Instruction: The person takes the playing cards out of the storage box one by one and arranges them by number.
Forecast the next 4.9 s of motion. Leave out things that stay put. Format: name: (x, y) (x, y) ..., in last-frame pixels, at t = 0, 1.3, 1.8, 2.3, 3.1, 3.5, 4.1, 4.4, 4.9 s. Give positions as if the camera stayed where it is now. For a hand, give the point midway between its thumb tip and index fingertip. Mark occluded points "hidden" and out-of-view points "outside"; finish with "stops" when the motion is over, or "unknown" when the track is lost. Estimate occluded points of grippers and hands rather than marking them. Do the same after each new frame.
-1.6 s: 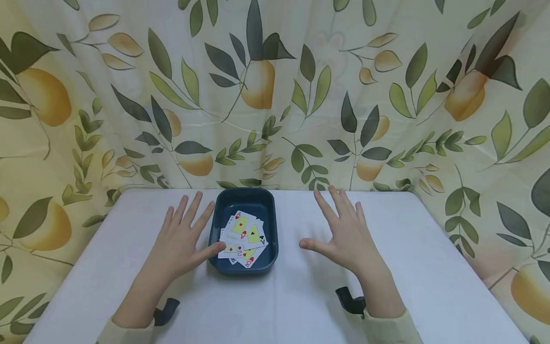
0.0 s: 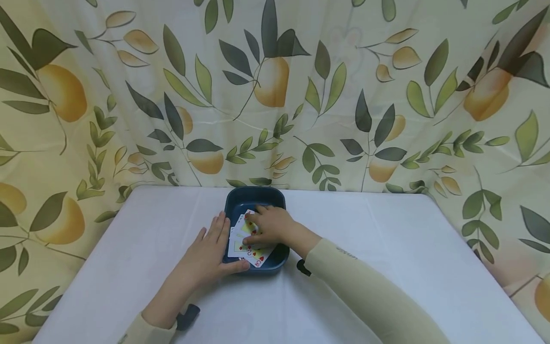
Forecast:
ace of diamonds card: (249, 225) (253, 222) (269, 207) (285, 200) (299, 198) (300, 201) (299, 204) stops
right hand: (254, 229) (259, 219) (274, 205) (289, 198) (305, 197) (306, 200) (305, 204) (304, 205) (299, 193)

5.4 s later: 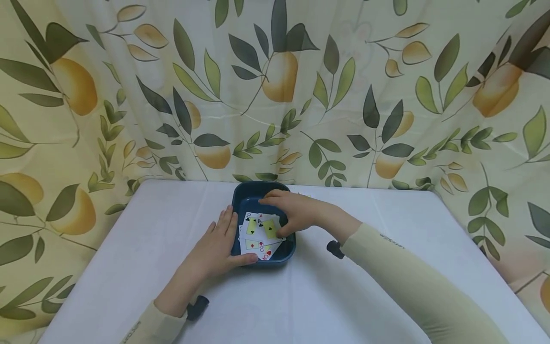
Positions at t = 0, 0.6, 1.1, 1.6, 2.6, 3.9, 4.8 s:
black ace card: (270, 228) (269, 229) (266, 231) (265, 234) (280, 207) (319, 197) (331, 198)
right hand: (276, 218) (272, 234) (270, 235) (270, 235) (284, 207) (323, 197) (335, 197)

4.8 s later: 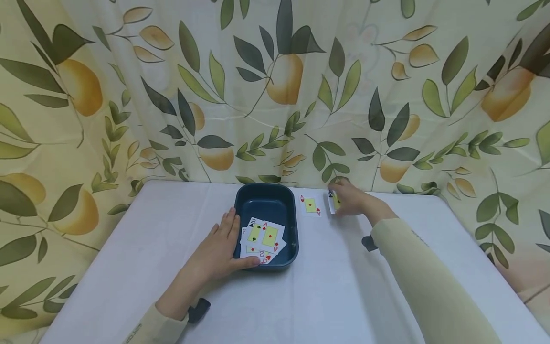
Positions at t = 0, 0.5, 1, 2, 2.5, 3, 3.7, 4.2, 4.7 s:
ace of hearts card: (270, 236) (270, 236) (270, 236) (267, 239) (263, 240) (263, 240) (261, 234) (269, 224) (284, 218)
right hand: (339, 200) (343, 201) (329, 199) (271, 243) (266, 244) (264, 243) (264, 229) (272, 221) (288, 215)

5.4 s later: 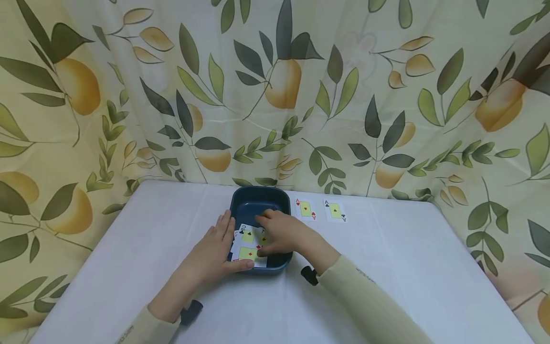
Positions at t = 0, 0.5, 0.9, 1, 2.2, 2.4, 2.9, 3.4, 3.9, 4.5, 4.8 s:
ace of hearts card: (248, 255) (247, 251) (249, 235) (251, 232) (256, 239) (257, 237) (273, 218) (312, 212) (335, 210) (354, 210) (360, 211)
right hand: (266, 236) (257, 250) (255, 234) (256, 235) (261, 243) (259, 240) (273, 218) (311, 211) (337, 209) (356, 210) (362, 212)

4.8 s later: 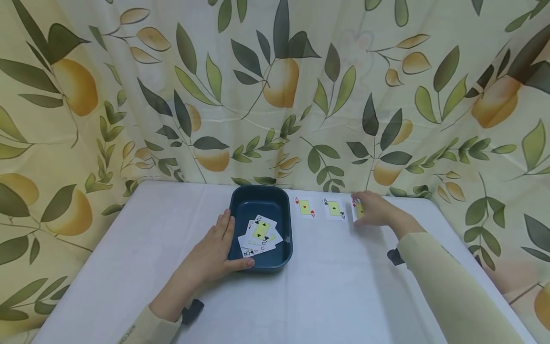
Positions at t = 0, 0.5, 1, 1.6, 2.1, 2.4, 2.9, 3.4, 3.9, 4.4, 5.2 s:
two of clubs card: (261, 230) (261, 230) (261, 230) (261, 230) (256, 235) (255, 237) (252, 237) (259, 231) (278, 223) (301, 223) (317, 232)
right hand: (361, 210) (366, 206) (315, 201) (264, 231) (261, 240) (257, 240) (255, 237) (262, 229) (283, 221) (303, 221) (320, 230)

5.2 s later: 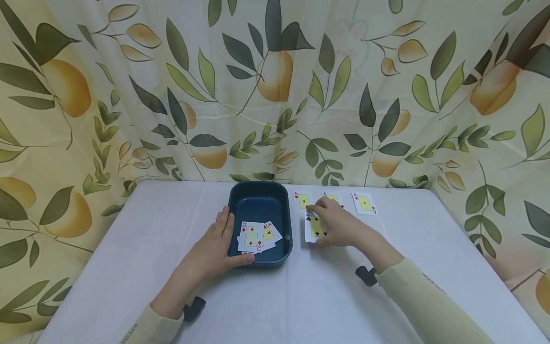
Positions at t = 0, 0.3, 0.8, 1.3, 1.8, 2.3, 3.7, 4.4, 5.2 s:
two of diamonds card: (251, 236) (251, 236) (251, 236) (251, 236) (251, 236) (251, 236) (245, 236) (255, 222) (288, 212)
right hand: (319, 225) (317, 230) (311, 230) (310, 231) (300, 222) (280, 222) (250, 234) (260, 223) (290, 211)

